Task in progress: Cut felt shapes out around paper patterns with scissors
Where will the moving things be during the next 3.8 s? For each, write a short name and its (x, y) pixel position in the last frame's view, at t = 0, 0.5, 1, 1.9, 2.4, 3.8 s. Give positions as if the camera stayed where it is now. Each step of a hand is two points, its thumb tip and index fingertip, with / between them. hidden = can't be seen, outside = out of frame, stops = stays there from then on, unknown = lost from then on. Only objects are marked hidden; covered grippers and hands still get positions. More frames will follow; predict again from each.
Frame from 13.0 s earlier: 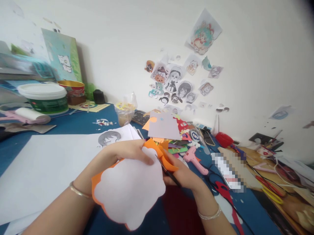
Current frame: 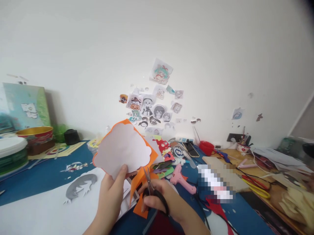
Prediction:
white paper pattern with orange felt: (123, 150) (128, 152) (124, 153) (134, 159) hidden (119, 220)
black-handled scissors: (152, 189) (163, 187) (153, 187) (160, 180) (157, 186) (153, 201)
left hand: (128, 165)/(126, 159) (129, 165)/(128, 171) (128, 164)/(129, 163) (137, 165)/(133, 160) unknown
right hand: (144, 203)/(139, 196) (167, 195)/(143, 183) (149, 187)/(140, 181) (153, 177)/(150, 180) (148, 186)/(150, 192) (144, 215)/(144, 210)

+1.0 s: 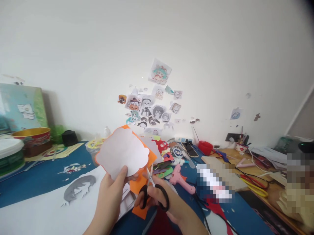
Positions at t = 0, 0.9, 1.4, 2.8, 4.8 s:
white paper pattern with orange felt: (123, 153) (133, 159) hidden (118, 221) (117, 222)
black-handled scissors: (152, 187) (159, 181) (156, 187) (153, 202) hidden
left hand: (127, 165)/(127, 163) (136, 166)/(132, 161) unknown
right hand: (148, 188)/(139, 182) (152, 178)/(149, 181) (147, 187)/(149, 192) (143, 216)/(143, 211) unknown

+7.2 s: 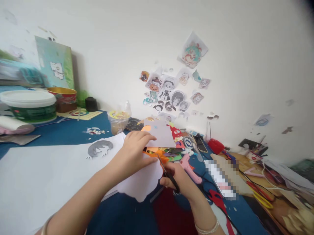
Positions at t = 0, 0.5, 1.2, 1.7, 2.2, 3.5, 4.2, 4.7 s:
white paper pattern with orange felt: (140, 178) (152, 152) (155, 141) (156, 134) (142, 135) (136, 142) (138, 142) (138, 138)
black-handled scissors: (168, 175) (180, 169) (179, 163) (178, 161) (171, 166) (168, 168) (169, 169) (168, 170)
left hand: (156, 157)/(156, 143) (162, 228)/(158, 216) unknown
right hand: (158, 183)/(160, 179) (177, 173)/(169, 168) (177, 168)/(169, 165) (169, 164)/(167, 157) (163, 176)/(158, 166) (160, 175)/(159, 166) (162, 177)/(159, 160) (159, 179)/(158, 163)

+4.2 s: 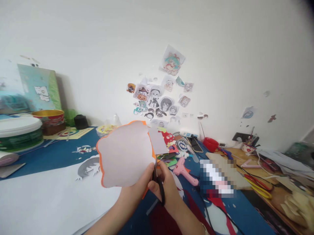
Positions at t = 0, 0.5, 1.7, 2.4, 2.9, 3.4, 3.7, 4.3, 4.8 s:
white paper pattern with orange felt: (126, 155) (125, 151) hidden hidden (134, 151) (134, 155) (133, 157) (134, 158) (135, 159)
black-handled scissors: (157, 178) (157, 179) (158, 179) (158, 178) (160, 179) (160, 181) (160, 183) (162, 182) (164, 181)
right hand: (148, 188)/(149, 170) (146, 190)/(149, 173) (148, 191)/(149, 174) (150, 191)/(152, 174) (153, 187)/(151, 172) (152, 186)/(150, 169) (152, 187)/(151, 170) (154, 187)/(153, 170) (156, 185)/(154, 169)

